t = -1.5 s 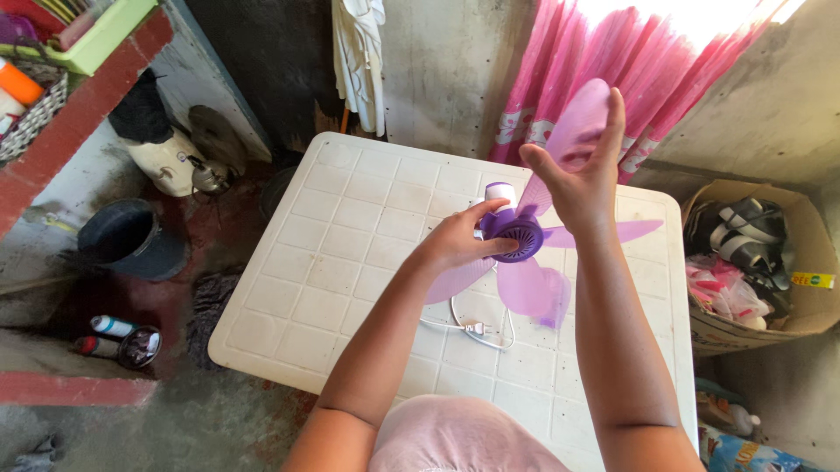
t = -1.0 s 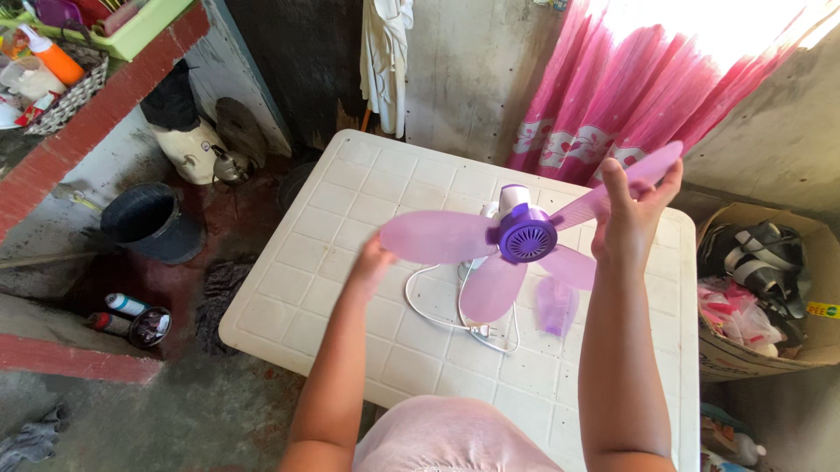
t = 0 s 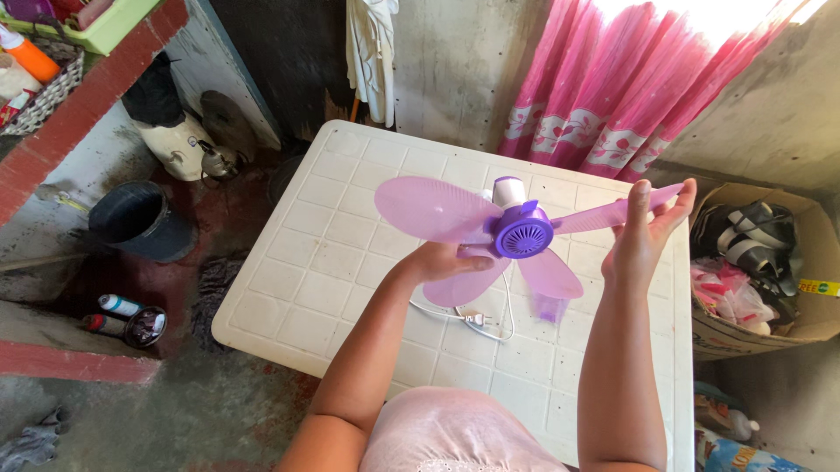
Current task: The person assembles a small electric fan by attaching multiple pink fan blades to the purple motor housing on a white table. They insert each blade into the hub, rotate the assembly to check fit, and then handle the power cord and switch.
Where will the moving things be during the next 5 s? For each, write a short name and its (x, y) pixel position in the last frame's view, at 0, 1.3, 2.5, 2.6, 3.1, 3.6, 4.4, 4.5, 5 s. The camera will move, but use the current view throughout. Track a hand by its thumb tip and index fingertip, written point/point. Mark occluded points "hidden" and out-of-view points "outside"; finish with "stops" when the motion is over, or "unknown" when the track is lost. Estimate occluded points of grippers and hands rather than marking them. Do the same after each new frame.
translucent pink fan blade: (549, 304) (590, 262) (572, 151) (571, 151) (573, 148) (568, 146) (555, 138) (555, 139) (549, 141)
translucent pink fan blade: (614, 212) (615, 212) (649, 210) (648, 209) (651, 209) (647, 209) (636, 208) stops
left hand: (491, 263)/(496, 218) (516, 240)/(508, 208) stops
right hand: (647, 188)/(693, 182) (604, 267)/(606, 261) (596, 155)/(594, 145) (596, 154)/(594, 145) (595, 151)/(593, 141) (589, 150)/(587, 142) (515, 151)/(572, 85) (516, 151)/(569, 89) (512, 156)/(565, 95)

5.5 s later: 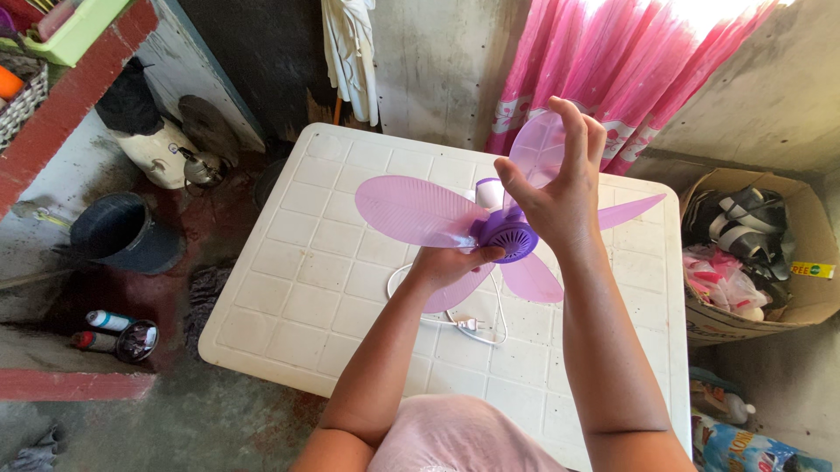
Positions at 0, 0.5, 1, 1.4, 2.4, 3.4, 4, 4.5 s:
translucent pink fan blade: (534, 151) (537, 153) (537, 153) (540, 154) (542, 151) (569, 167) (574, 175) (577, 181)
translucent pink fan blade: (619, 212) (618, 215) (617, 214) (616, 216) (623, 213) (615, 239) (606, 248) (539, 252)
left hand: (502, 252)/(490, 221) (503, 253)/(490, 226) (502, 251)/(491, 221) (504, 252)/(492, 224) (498, 250)/(493, 218) (479, 251)/(456, 222) (456, 222)/(452, 210) (478, 223)/(462, 195)
right hand: (498, 164)/(554, 100) (499, 165)/(559, 104) (501, 169)/(559, 106) (502, 170)/(565, 107) (512, 254)/(559, 194) (512, 256)/(533, 231) (512, 259)/(531, 236) (509, 257)/(528, 237)

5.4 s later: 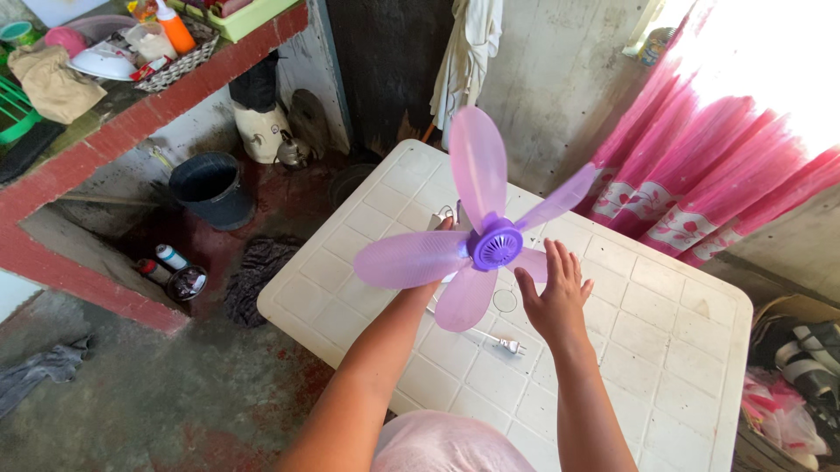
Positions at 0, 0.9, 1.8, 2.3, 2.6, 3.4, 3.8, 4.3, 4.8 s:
small purple and white electric fan: (495, 244) (491, 244) (501, 243) (512, 233) (521, 231) (521, 218) stops
translucent pink fan blade: (560, 199) (561, 206) (556, 174) (574, 175) (576, 175) hidden hidden hidden hidden
left hand: (467, 239)/(459, 220) (464, 240)/(458, 226) (465, 242)/(457, 223) (471, 234)/(476, 227) (464, 242)/(459, 223) (475, 251)/(467, 230) stops
right hand: (516, 272)/(547, 241) (528, 269)/(548, 244) (500, 267)/(511, 217) (527, 259)/(516, 223) (550, 257)/(561, 214) (533, 206)/(559, 199) (533, 215)/(554, 194) (561, 250)/(564, 243) (557, 294)/(561, 280)

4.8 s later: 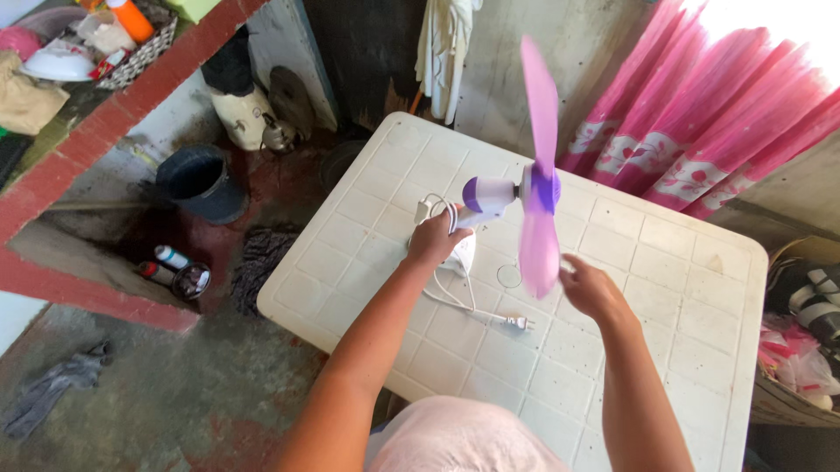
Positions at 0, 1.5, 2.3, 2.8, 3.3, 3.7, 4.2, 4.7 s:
right hand: (561, 270)/(564, 255) (579, 211)/(558, 200) (587, 256)/(576, 252) (576, 301)/(575, 305) (565, 305)/(562, 305) (576, 251)/(577, 243) (538, 240)/(542, 154) (525, 219)/(537, 159)

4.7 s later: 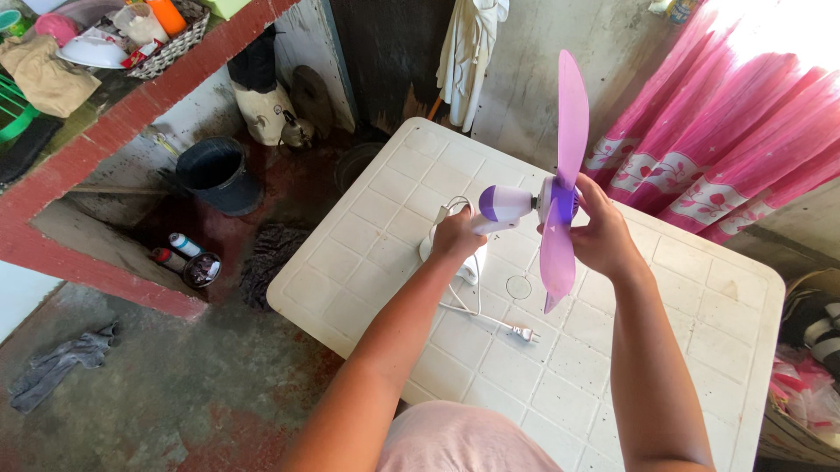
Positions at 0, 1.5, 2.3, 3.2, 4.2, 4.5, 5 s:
small purple and white electric fan: (537, 203) (558, 226) (551, 242) (580, 229) (620, 270) (615, 276) (595, 262)
left hand: (483, 237)/(475, 216) (487, 237)/(481, 217) (494, 235)/(501, 204) (528, 230)/(524, 202) (594, 258)/(612, 243) (593, 264)/(614, 249) (581, 264)/(578, 258)
right hand: (543, 230)/(560, 171) (544, 252)/(576, 221) (530, 275)/(591, 241) (575, 266)/(601, 233) (559, 277)/(556, 268) (558, 274)/(555, 266) (556, 266)/(550, 261)

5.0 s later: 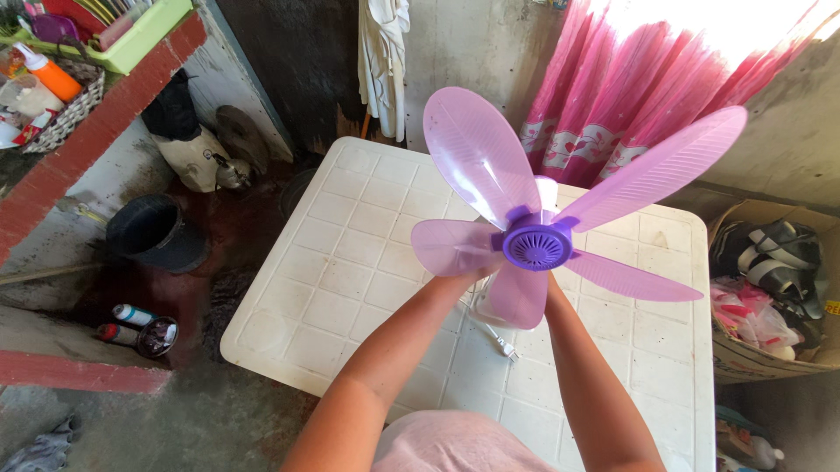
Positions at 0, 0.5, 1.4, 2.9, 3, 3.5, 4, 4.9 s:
small purple and white electric fan: (537, 241) (525, 238) (530, 248) (533, 222) (530, 226) (530, 232) (526, 213) (522, 225)
left hand: (524, 246)/(521, 240) (511, 237)/(511, 231) (515, 223)/(517, 216) (503, 239)/(499, 219) (503, 239)/(499, 218) (506, 237)/(502, 233) (502, 222)/(498, 207) (497, 233)/(494, 217)
right hand: (504, 252)/(498, 248) (526, 252)/(516, 248) (536, 274)/(526, 259) (543, 247)/(512, 242) (541, 250)/(512, 243) (540, 259)/(510, 253) (597, 269)/(597, 258) (581, 275)/(584, 273)

